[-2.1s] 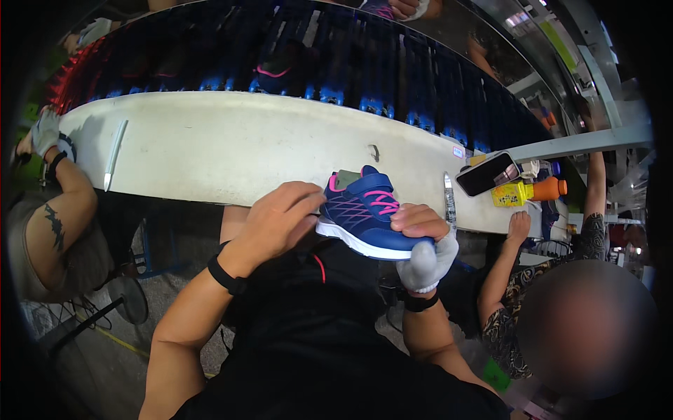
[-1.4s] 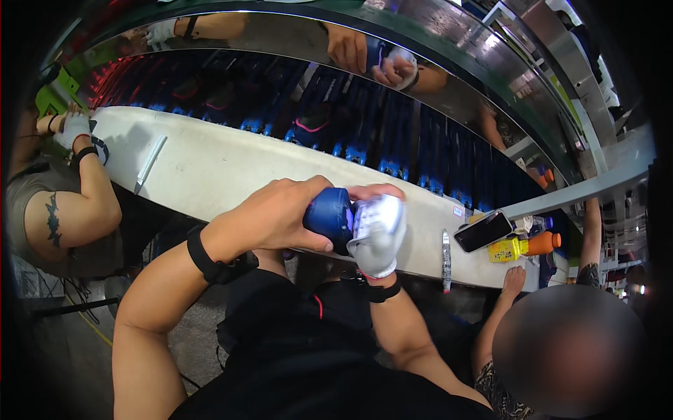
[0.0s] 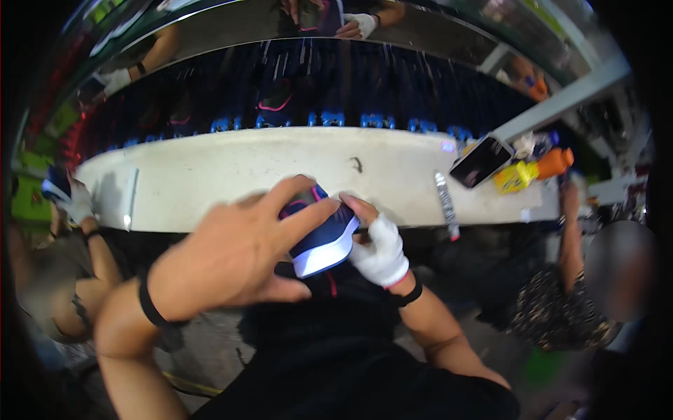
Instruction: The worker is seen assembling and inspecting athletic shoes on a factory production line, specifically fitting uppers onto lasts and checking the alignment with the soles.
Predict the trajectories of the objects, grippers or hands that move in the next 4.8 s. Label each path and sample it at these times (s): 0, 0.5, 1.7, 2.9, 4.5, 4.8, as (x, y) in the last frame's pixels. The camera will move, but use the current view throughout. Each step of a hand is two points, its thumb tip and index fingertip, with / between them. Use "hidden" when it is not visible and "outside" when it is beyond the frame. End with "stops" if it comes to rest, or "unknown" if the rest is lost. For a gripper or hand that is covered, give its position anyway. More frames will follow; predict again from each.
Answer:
navy and pink sneaker with white sole: (319, 233) (286, 248) (385, 244) hidden hidden hidden
navy shoe upper with pink laces on a last: (276, 97) (276, 97) (276, 97) (285, 187) (270, 228) (271, 231)
white shoe sole with blue tread: hidden hidden hidden outside (221, 281) (222, 274)
left hand: (292, 290)/(331, 205) (273, 295)/(272, 240) (307, 133)/(284, 94) (293, 192)/(288, 162) (273, 287)/(249, 267) (270, 282)/(240, 272)
right hand: (335, 246)/(347, 196) (305, 266)/(303, 247) (385, 298)/(441, 218) outside (282, 287)/(302, 260) (281, 281)/(305, 263)

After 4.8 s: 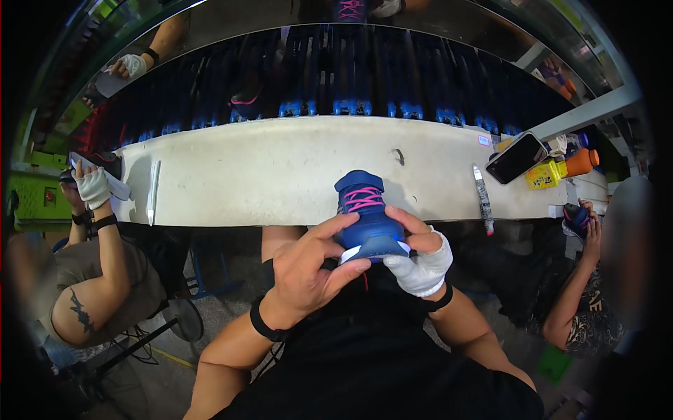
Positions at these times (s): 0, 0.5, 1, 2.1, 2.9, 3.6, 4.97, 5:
navy shoe upper with pink laces on a last: (367, 213) (339, 216) (331, 219) (360, 237) (361, 231) (359, 244) (306, 183) (315, 184)
white shoe sole with blue tread: (374, 251) (353, 252) (338, 261) (360, 289) (325, 288) (316, 303) (325, 172) (333, 175)
left hand: (369, 262)/(338, 253) (324, 270)/(300, 225) (334, 268)/(315, 225) (330, 280)/(341, 235) (374, 285)/(350, 271) (350, 276)/(335, 248) (310, 214)/(286, 164) (316, 217)/(292, 167)
right hand: (375, 261)/(399, 243) (335, 261)/(372, 254) (330, 268)/(346, 247) (356, 277)/(384, 211) (354, 296)/(395, 239) (363, 311)/(380, 281) (329, 178)/(331, 128) (338, 182)/(338, 131)

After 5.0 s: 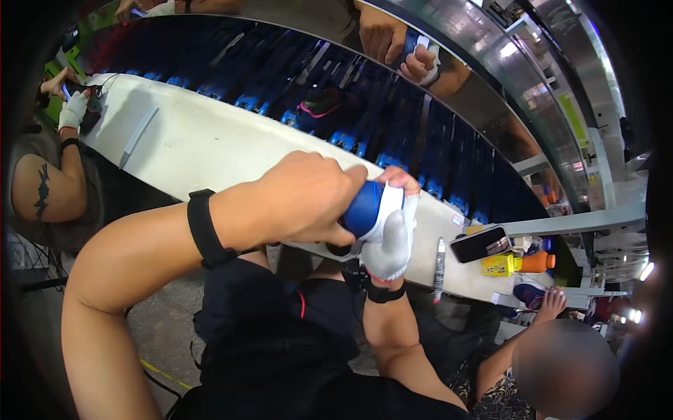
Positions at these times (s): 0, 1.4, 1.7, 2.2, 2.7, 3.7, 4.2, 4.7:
navy shoe upper with pink laces on a last: (361, 210) (288, 253) (297, 253) (290, 237) (290, 238) (269, 237) (271, 232) (267, 229)
white shoe sole with blue tread: (389, 210) (290, 283) (297, 284) (292, 268) (290, 272) (265, 285) (253, 297) (247, 299)
silver pen with red end: (440, 270) (440, 270) (427, 259) (412, 270) (414, 241) (350, 219) (344, 250) (335, 258)
left hand: (341, 235)/(339, 188) (261, 296)/(287, 253) (268, 296)/(301, 248) (256, 284)/(287, 241) (259, 285)/(292, 242) (251, 288)/(275, 239) (255, 288)/(274, 241) (251, 293)/(271, 241)
right hand: (392, 216)/(392, 179) (408, 252)/(424, 256) (426, 268)/(438, 261) (412, 285)/(427, 276) (422, 242)/(432, 236) (388, 200)/(357, 198) (388, 233)/(353, 233) (378, 237)/(339, 239)

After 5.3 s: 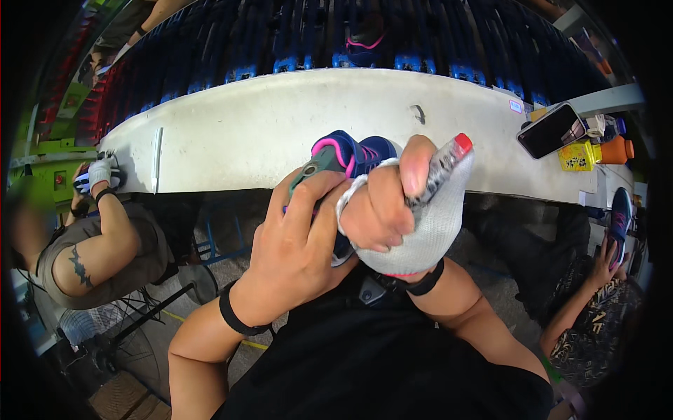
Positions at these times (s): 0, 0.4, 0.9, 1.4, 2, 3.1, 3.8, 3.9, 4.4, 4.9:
navy shoe upper with pink laces on a last: (345, 170) (347, 176) (336, 191) (327, 180) (317, 172) (457, 165) hidden hidden hidden hidden
white shoe sole with blue tread: (341, 258) (343, 248) (347, 236) (329, 209) (324, 208) (442, 190) hidden hidden hidden hidden
silver pen with red end: (426, 187) (430, 204) (413, 155) (444, 139) stops
navy shoe upper with pink laces on a last: (366, 37) (366, 37) (366, 37) (366, 37) (366, 37) (393, 31) (265, 141) (251, 141) (343, 181) (311, 179)
left hand: (350, 245)/(351, 184) (352, 246)/(353, 191) (340, 248)/(336, 199) (328, 235)/(300, 167) (303, 208)/(296, 172) (400, 40)/(382, 31) (248, 148)/(236, 123) (287, 152)/(279, 113) (346, 203)/(351, 174) (310, 215)/(281, 192)
right hand: (462, 150)/(420, 187) (461, 184)/(425, 189) (439, 117)/(390, 147) (374, 198)/(379, 166) (338, 203)/(321, 123) (487, 224)/(521, 182) unknown

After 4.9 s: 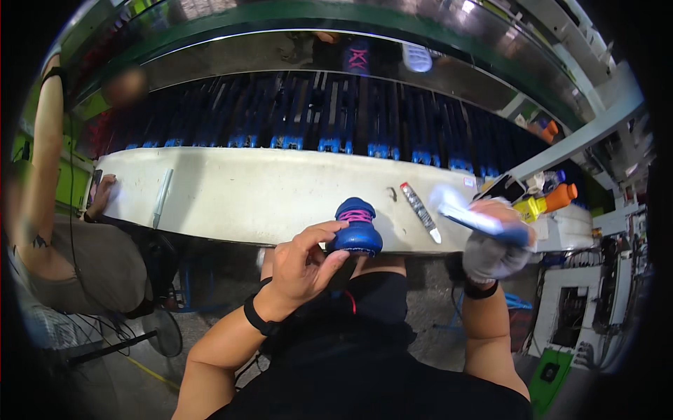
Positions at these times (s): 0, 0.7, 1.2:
white shoe sole with blue tread: (478, 218) (366, 267) (347, 267)
left hand: (347, 253)/(335, 235) (360, 276)/(336, 262) (338, 275)/(310, 264)
right hand: (481, 240)/(494, 215) (362, 281)/(383, 264) (345, 273)/(374, 267)

